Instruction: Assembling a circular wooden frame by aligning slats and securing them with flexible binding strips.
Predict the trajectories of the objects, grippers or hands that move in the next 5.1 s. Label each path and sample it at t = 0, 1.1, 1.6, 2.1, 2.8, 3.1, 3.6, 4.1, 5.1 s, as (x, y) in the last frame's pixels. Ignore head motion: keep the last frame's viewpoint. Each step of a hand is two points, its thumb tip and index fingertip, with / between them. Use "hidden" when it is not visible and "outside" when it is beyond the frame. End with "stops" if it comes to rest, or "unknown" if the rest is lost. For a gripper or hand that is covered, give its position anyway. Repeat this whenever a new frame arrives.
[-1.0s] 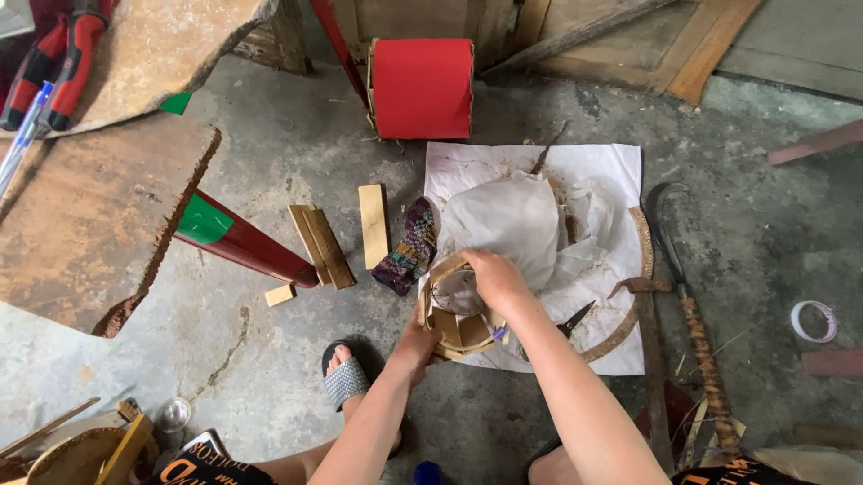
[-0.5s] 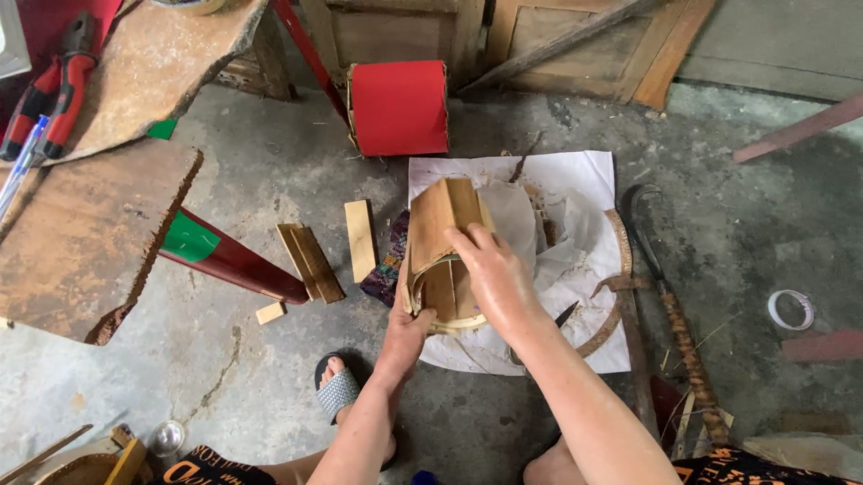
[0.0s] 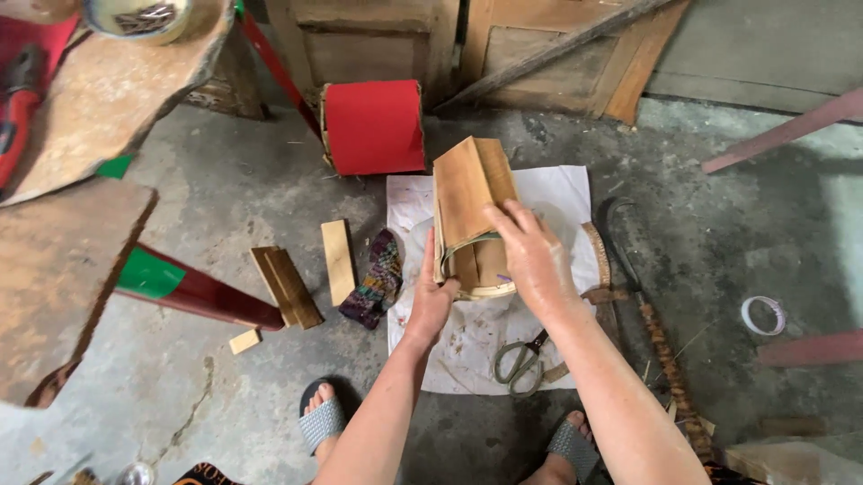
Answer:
cylindrical wooden slat frame: (476, 218) (491, 203) (493, 199) (493, 201) (487, 187) stops
left hand: (453, 283)/(428, 228) (469, 255)/(453, 222) (469, 246)/(457, 218) (478, 263)/(459, 240) (478, 250)/(474, 231) (478, 253)/(468, 232) (472, 257)/(454, 226) (469, 255)/(458, 232) (472, 260)/(463, 245)
right hand: (510, 237)/(486, 208) (511, 224)/(495, 202) (512, 230)/(498, 205) (510, 238)/(496, 225) (506, 224)/(490, 213) stops

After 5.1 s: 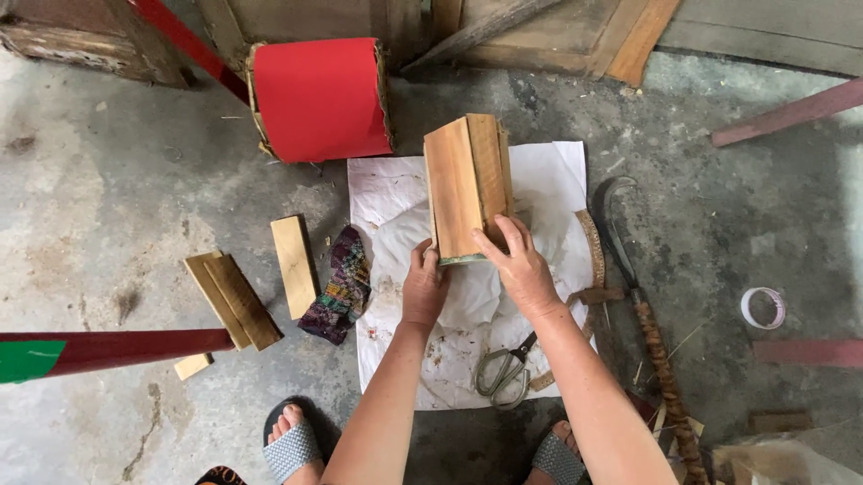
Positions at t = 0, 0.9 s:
right hand: (497, 242)/(471, 230) (501, 261)/(476, 230)

